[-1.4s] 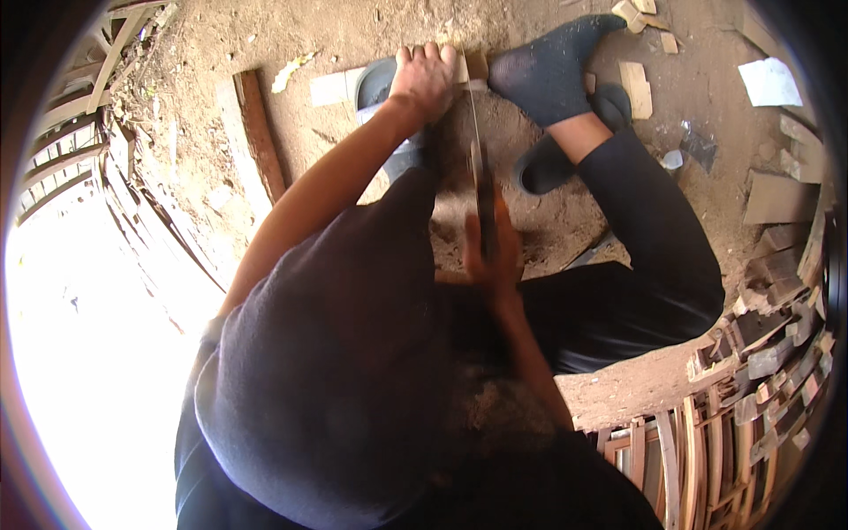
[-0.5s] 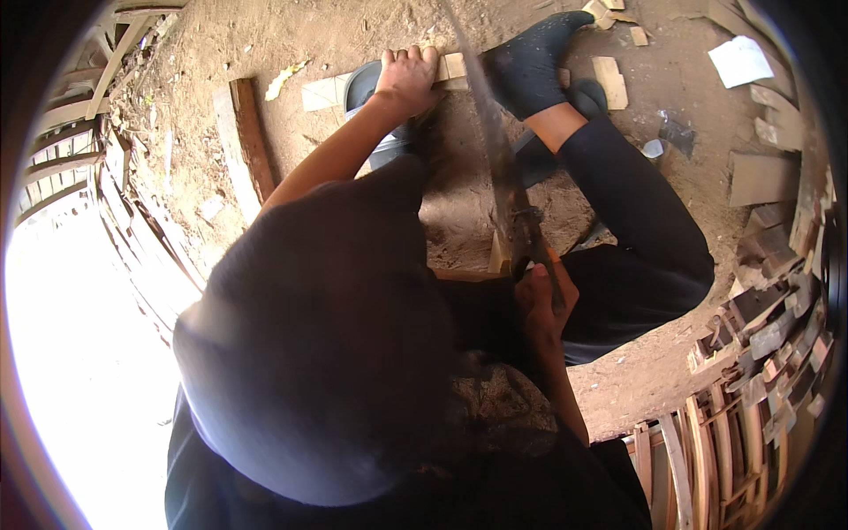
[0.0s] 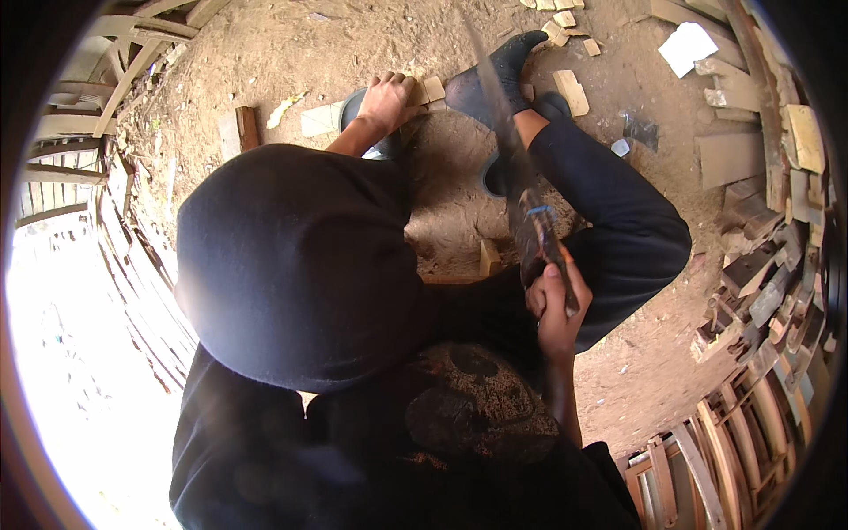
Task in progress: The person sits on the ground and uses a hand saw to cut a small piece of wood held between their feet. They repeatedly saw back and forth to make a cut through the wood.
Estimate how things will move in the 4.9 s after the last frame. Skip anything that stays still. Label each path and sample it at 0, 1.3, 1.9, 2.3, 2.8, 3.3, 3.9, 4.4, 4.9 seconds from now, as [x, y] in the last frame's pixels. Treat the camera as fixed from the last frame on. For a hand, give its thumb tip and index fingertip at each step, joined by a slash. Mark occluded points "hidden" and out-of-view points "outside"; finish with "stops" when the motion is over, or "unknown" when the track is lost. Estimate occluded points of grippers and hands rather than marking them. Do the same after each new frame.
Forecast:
hand saw with dark handle: [521, 179] [494, 231] [498, 241] [489, 234] [484, 203] [491, 224] [482, 202] [475, 197] [493, 204]
left hand: [419, 109]/[405, 87] [420, 102]/[401, 91] [420, 108]/[403, 86] [416, 108]/[399, 89] [412, 106]/[395, 89] [403, 102]/[388, 88] stops
right hand: [548, 265]/[544, 239] [525, 322]/[534, 284] [529, 333]/[538, 292] [503, 312]/[516, 267] [489, 291]/[507, 246] [489, 296]/[506, 250] [489, 275]/[503, 236] [482, 259]/[498, 219] [506, 280]/[516, 240]

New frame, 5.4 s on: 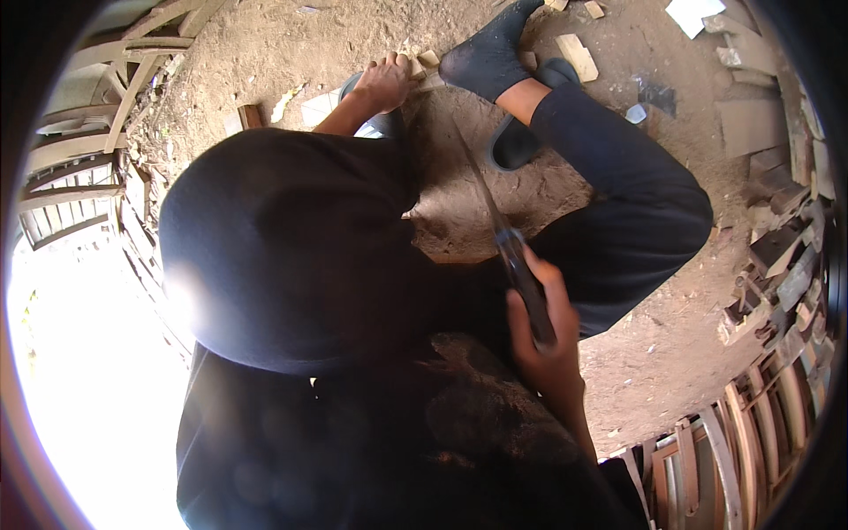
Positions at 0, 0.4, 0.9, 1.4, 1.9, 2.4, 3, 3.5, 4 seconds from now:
hand saw with dark handle: [496, 212] [482, 191] [470, 212] [490, 216] [485, 195] [489, 209] [459, 124] [478, 173] [478, 209]
left hand: [414, 85]/[399, 69] [425, 84]/[407, 71] [429, 87]/[412, 71] [434, 88]/[413, 70] [418, 96]/[402, 73] [339, 158]/[330, 151] [542, 476]/[549, 384] [590, 424]/[592, 401] [537, 409]/[545, 383]
right hand: [513, 284]/[526, 243] [514, 277]/[521, 237] [503, 306]/[513, 266] [518, 303]/[528, 260] [516, 288]/[526, 248] [504, 281]/[518, 243] [482, 230]/[474, 198] [513, 236]/[515, 212] [510, 262]/[513, 230]

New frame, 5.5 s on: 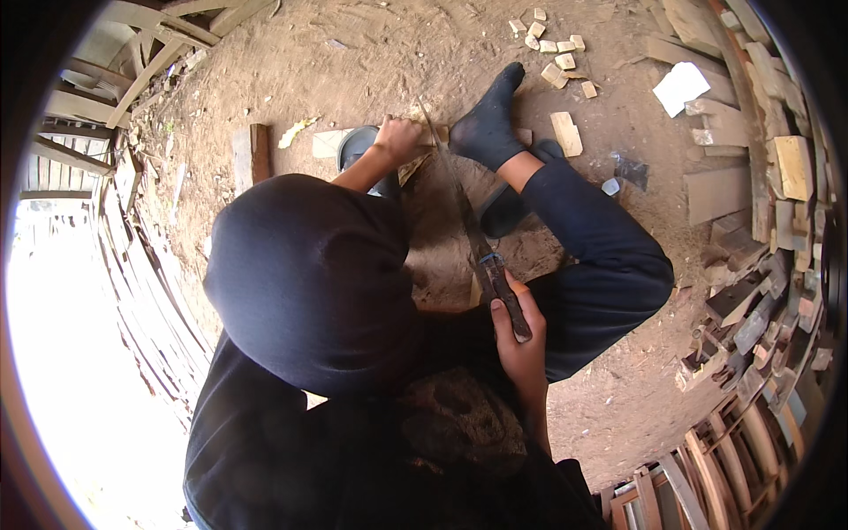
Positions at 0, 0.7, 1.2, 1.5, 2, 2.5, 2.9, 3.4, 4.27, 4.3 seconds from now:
hand saw with dark handle: [473, 228] [469, 258] [479, 264] [473, 248] [464, 234] [466, 260] [473, 274] [456, 225] [452, 201] [453, 202]
right hand: [496, 303]/[504, 274] [486, 330]/[499, 297] [495, 335]/[506, 304] [488, 318]/[498, 288] [475, 304]/[488, 272] [481, 327]/[495, 295] [480, 340]/[495, 309] [463, 284]/[475, 258] [466, 248]/[472, 226] [467, 254]/[474, 230]

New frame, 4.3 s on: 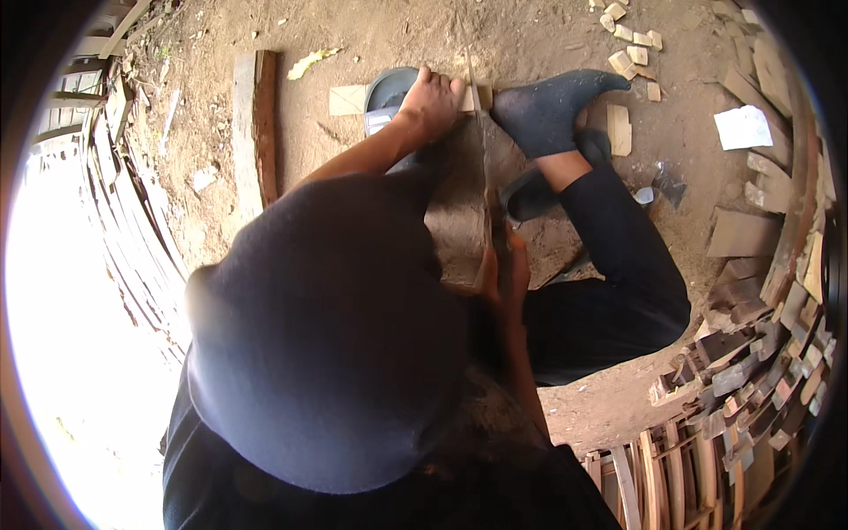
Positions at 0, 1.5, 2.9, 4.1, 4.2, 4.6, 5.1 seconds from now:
hand saw with dark handle: [489, 175] [504, 268] [507, 281] [502, 248] [498, 262] [505, 271] [506, 265]
left hand: [452, 106]/[447, 89] [462, 102]/[445, 75] [454, 103]/[441, 81] [462, 107]/[445, 73] [460, 104]/[444, 73] [466, 104]/[448, 69] [470, 111]/[452, 70]
right hand: [493, 236]/[505, 211] [502, 336]/[521, 308] [496, 343]/[522, 311] [492, 336]/[513, 303] [492, 342]/[513, 311] [504, 347]/[526, 317] [504, 334]/[524, 305]

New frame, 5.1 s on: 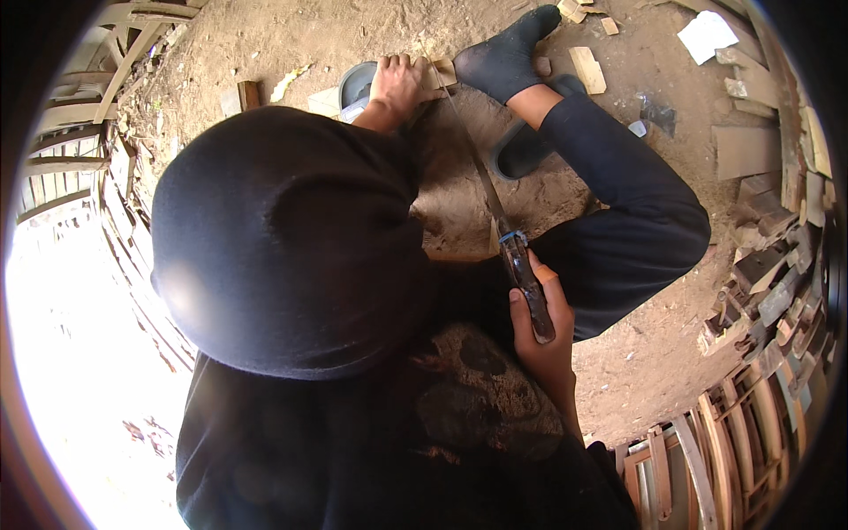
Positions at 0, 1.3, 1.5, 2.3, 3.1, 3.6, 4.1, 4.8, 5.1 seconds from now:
hand saw with dark handle: [497, 212] [480, 188] [488, 200] [485, 172] [501, 240] [487, 174] [501, 226] [499, 216] [510, 231]
right hand: [513, 287]/[527, 250] [491, 276]/[507, 240] [489, 272]/[507, 236] [494, 266]/[509, 229] [507, 307]/[526, 266] [485, 264]/[502, 227] [505, 297]/[521, 262] [499, 289]/[516, 253] [510, 302]/[529, 263]

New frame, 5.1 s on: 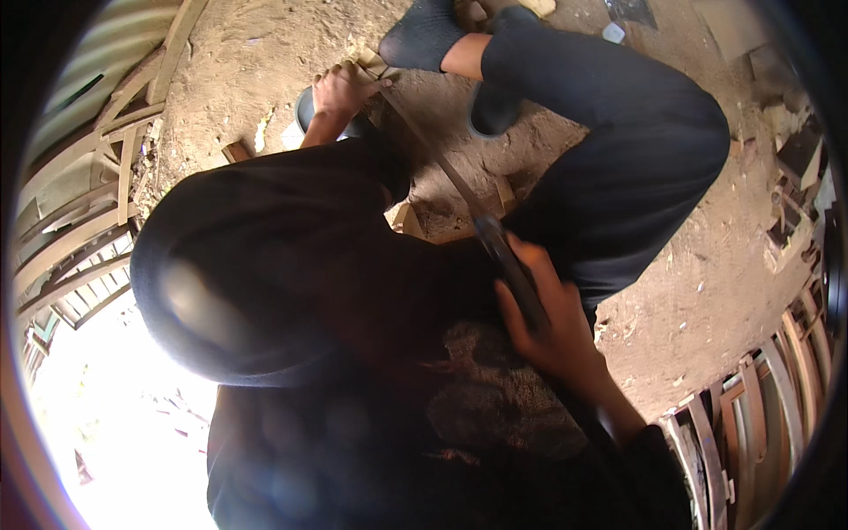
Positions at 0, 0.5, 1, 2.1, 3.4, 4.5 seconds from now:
hand saw with dark handle: [469, 199] [441, 159] [456, 189] [436, 146] [440, 169] [436, 170]
right hand: [493, 274]/[502, 226] [482, 246]/[486, 202] [483, 268]/[491, 223] [476, 234]/[479, 192] [479, 255]/[486, 208] [483, 260]/[487, 214]

